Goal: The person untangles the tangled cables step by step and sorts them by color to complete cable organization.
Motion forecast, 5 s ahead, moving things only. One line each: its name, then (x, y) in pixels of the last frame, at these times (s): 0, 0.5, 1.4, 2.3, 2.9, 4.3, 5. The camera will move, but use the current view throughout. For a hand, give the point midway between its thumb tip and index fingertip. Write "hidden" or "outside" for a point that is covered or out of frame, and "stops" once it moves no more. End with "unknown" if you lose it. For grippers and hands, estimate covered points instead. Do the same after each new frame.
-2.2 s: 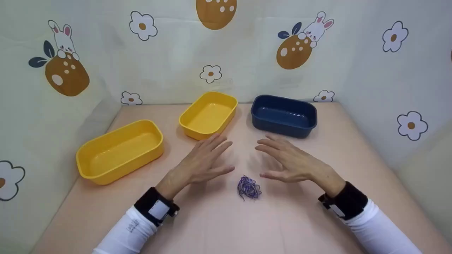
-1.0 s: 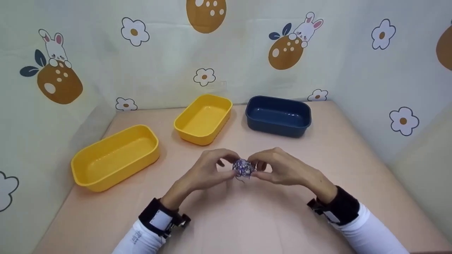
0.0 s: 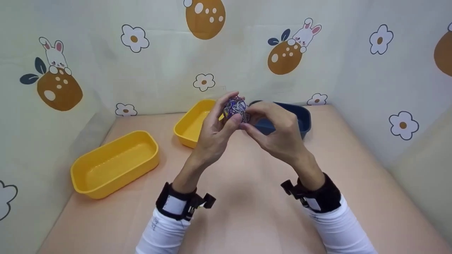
tangled bundle of colored wires: (236, 110) (232, 116) (227, 122) (214, 120) (211, 117) (216, 129) (219, 130)
thin white wire: hidden hidden (250, 126) (259, 107) (260, 109) (253, 115) (258, 111)
left hand: (235, 106) (232, 114) (232, 118) (219, 117) (218, 115) (223, 132) (225, 135)
right hand: (241, 121) (246, 128) (254, 126) (289, 95) (282, 99) (264, 115) (271, 105)

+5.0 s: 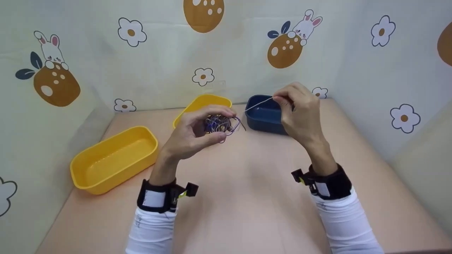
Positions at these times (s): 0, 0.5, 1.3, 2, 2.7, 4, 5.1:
tangled bundle of colored wires: (218, 123) (213, 119) (214, 118) (220, 119) (225, 123) (231, 127) (227, 127)
thin white wire: (258, 104) (259, 102) (263, 100) (256, 109) (252, 122) (253, 125) (250, 119)
left hand: (225, 129) (221, 121) (218, 121) (222, 124) (226, 126) (233, 133) (231, 132)
right hand: (271, 98) (272, 99) (278, 93) (258, 110) (246, 123) (244, 125) (255, 118)

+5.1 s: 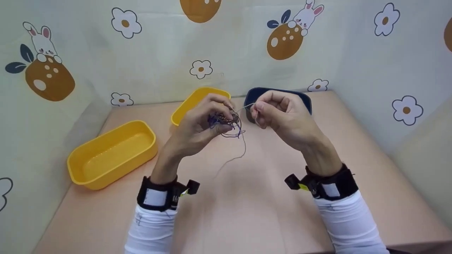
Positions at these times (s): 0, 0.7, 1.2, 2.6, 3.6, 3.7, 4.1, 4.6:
tangled bundle of colored wires: (225, 121) (215, 120) (198, 113) (193, 108) (214, 109) (215, 109) (213, 110) (199, 111)
thin white wire: (249, 113) (262, 96) (270, 88) (277, 108) (271, 109) stops
thin white wire: hidden hidden hidden hidden (231, 113) (232, 114) (235, 115) (241, 109)
left hand: (229, 126) (221, 123) (203, 115) (198, 107) (216, 107) (217, 108) (217, 104) (207, 109)
right hand: (253, 111) (276, 92) (302, 85) (295, 99) (231, 116) (231, 117) (235, 119) (256, 105)

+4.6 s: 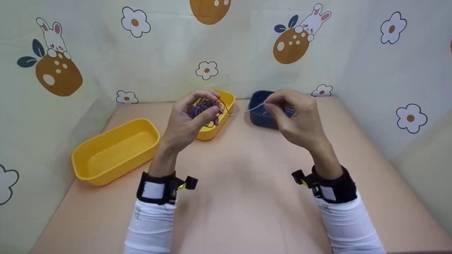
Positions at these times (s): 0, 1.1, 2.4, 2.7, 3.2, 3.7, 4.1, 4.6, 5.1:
tangled bundle of colored wires: (206, 111) (196, 107) (202, 113) (198, 110) (201, 111) (205, 112) (213, 113) (221, 116) (222, 116)
thin white wire: (247, 111) (248, 109) (273, 91) (280, 90) (275, 92) (273, 106) (296, 113) stops
left hand: (214, 109) (205, 103) (211, 117) (207, 112) (210, 113) (215, 114) (223, 115) (228, 118) (232, 117)
right hand: (263, 107) (273, 107) (283, 96) (286, 90) (288, 93) (286, 103) (263, 100) (238, 117) (238, 122)

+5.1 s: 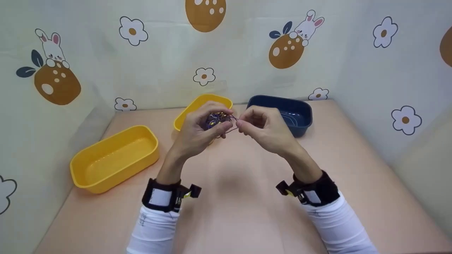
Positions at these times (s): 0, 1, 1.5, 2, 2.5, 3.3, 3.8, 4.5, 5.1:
tangled bundle of colored wires: (218, 122) (212, 120) (211, 118) (194, 111) (196, 117) (177, 110) (172, 109) (177, 110) (207, 117)
thin purple wire: (235, 125) (243, 123) (252, 129) (243, 118) (246, 109) (243, 98) (209, 110) (209, 120) hidden
thin reddish-brown wire: hidden (233, 119) (229, 116) (213, 106) (216, 116) (197, 107) (193, 105) (197, 106) (225, 118)
left hand: (229, 122) (225, 122) (222, 119) (206, 109) (208, 117) (190, 109) (184, 107) (189, 108) (217, 118)
right hand: (234, 127) (241, 115) (241, 116) (241, 122) (260, 110) (252, 109) (208, 107) (212, 117) (233, 123)

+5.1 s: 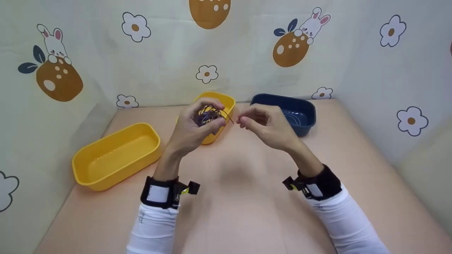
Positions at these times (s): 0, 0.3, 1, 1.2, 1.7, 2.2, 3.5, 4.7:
tangled bundle of colored wires: (210, 116) (218, 119) (216, 121) (214, 120) (204, 118) (202, 117) (210, 116) (182, 106)
thin reddish-brown wire: (229, 117) (234, 119) (242, 114) (243, 113) (244, 113) (245, 113) (237, 124) (233, 120)
left hand: (221, 117) (230, 122) (228, 124) (226, 122) (215, 118) (212, 117) (222, 115) (187, 98)
right hand: (236, 122) (234, 127) (250, 117) (255, 114) (267, 107) (273, 107) (235, 128) (251, 124)

